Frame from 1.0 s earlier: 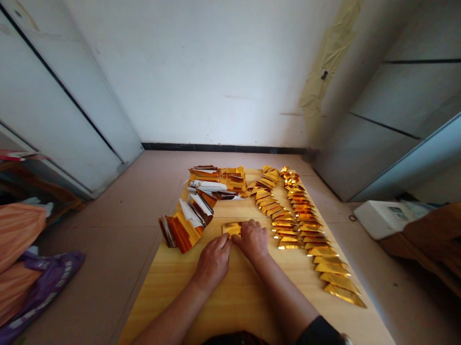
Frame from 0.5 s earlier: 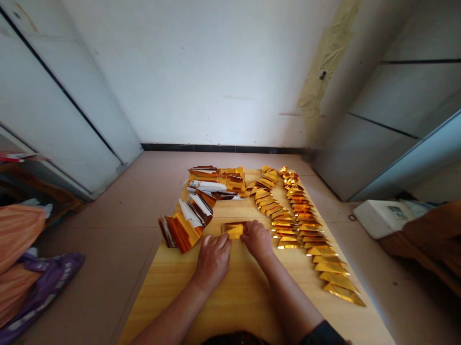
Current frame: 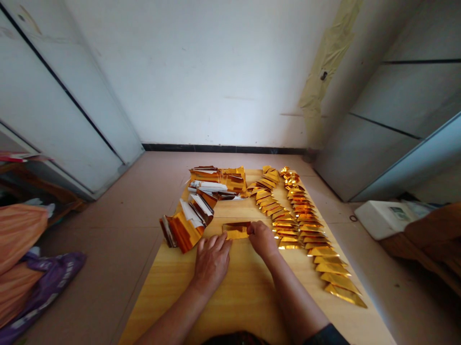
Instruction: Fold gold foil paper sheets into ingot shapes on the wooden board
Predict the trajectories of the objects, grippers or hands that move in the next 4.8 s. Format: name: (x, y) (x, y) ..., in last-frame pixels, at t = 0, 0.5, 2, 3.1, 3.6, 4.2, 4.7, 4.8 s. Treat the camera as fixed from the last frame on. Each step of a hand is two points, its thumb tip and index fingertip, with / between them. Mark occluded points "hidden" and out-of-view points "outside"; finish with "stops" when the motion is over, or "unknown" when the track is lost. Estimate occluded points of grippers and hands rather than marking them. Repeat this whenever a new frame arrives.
gold foil paper sheet: (236, 231) (235, 232) (235, 235) (236, 236) (237, 238) (239, 243) stops
left hand: (225, 249)/(233, 241) (224, 249)/(232, 242) (225, 242)/(228, 238) (224, 243)/(229, 232) (217, 248)/(228, 246) (225, 249)/(233, 246) (231, 256)/(236, 247) (237, 257)/(237, 248)
right hand: (255, 234)/(249, 234) (249, 231)/(245, 226) (247, 236)/(244, 237) (242, 241)/(243, 239) (244, 243)/(244, 247) (248, 253)/(244, 250) (254, 243)/(248, 242) (252, 239)/(247, 231)

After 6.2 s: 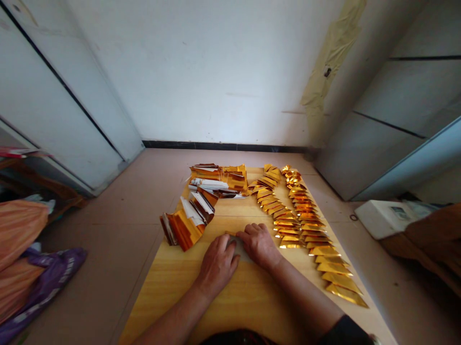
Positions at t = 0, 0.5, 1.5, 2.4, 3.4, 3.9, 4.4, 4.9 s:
right hand: (242, 239)/(238, 238) (242, 241)/(240, 240) (253, 241)/(251, 244) (247, 238)/(240, 238) (243, 242)/(241, 246) (252, 257)/(245, 250) (246, 250)/(245, 251) (247, 252)/(244, 250)

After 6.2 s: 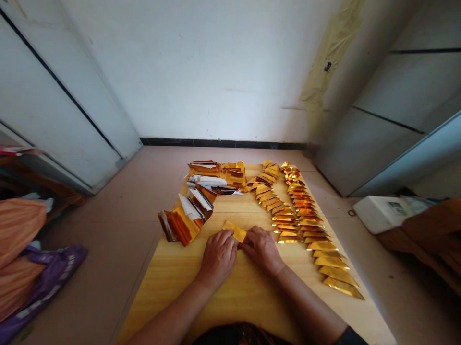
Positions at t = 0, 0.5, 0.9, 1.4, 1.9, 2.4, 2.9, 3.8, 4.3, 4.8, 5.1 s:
gold foil paper sheet: (237, 234) (237, 234) (237, 234) (237, 236) (236, 234) (237, 234) (241, 227) stops
right hand: (244, 243)/(245, 245) (245, 239)/(246, 242) (245, 240)/(246, 243) (250, 240)/(245, 242) (245, 244)/(245, 243) (249, 243)/(244, 240) (247, 248)/(241, 247) (241, 241)/(239, 240) (245, 240)/(240, 240) (242, 236)/(243, 237) (243, 234)/(244, 235)

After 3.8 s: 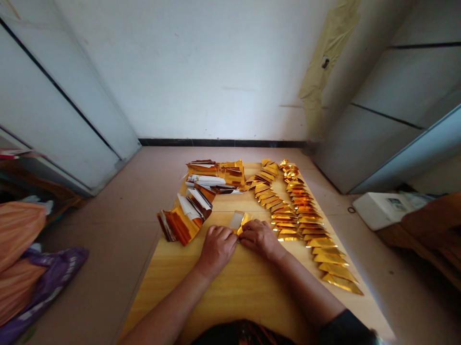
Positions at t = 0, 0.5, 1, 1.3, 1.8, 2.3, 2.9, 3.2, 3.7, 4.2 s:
right hand: (240, 240)/(239, 239) (244, 239)/(239, 238) (242, 234)/(242, 236) (242, 232)/(243, 233) (241, 230)/(243, 231) (242, 232)/(244, 232) (248, 228)/(244, 231) (244, 233)/(243, 231) (252, 228)/(243, 231) (245, 234)/(243, 230)

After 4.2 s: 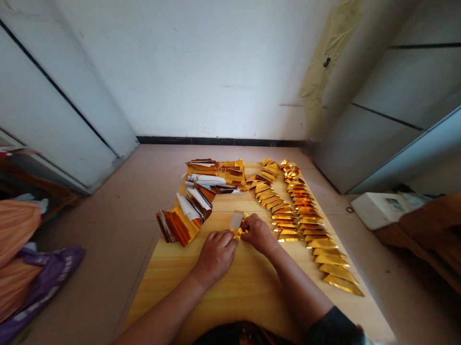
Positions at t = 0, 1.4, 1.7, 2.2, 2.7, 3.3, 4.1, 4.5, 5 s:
left hand: (234, 246)/(239, 242) (228, 233)/(232, 235) (233, 236)/(232, 235) (235, 234)/(233, 234) (233, 232)/(234, 233) (230, 237)/(235, 235) (230, 242)/(237, 237) (229, 242)/(241, 234) (229, 242)/(240, 234)

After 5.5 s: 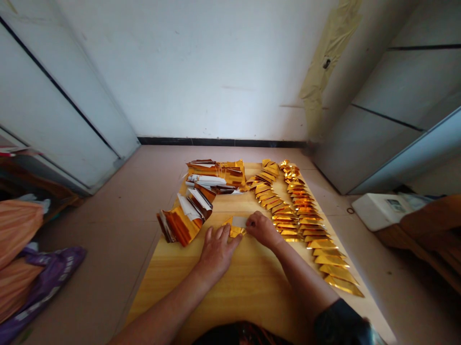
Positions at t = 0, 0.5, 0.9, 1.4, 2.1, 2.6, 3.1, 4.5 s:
left hand: (230, 242)/(241, 235) (233, 241)/(241, 234) (234, 232)/(235, 232) (231, 232)/(234, 234) (230, 233)/(234, 233) (232, 235)/(234, 234) stops
right hand: (249, 227)/(248, 227) (250, 224)/(246, 225) (247, 234)/(244, 237) (250, 239)/(242, 236) (244, 234)/(243, 239) (244, 233)/(242, 234) (241, 230)/(239, 232) (239, 231)/(241, 229)

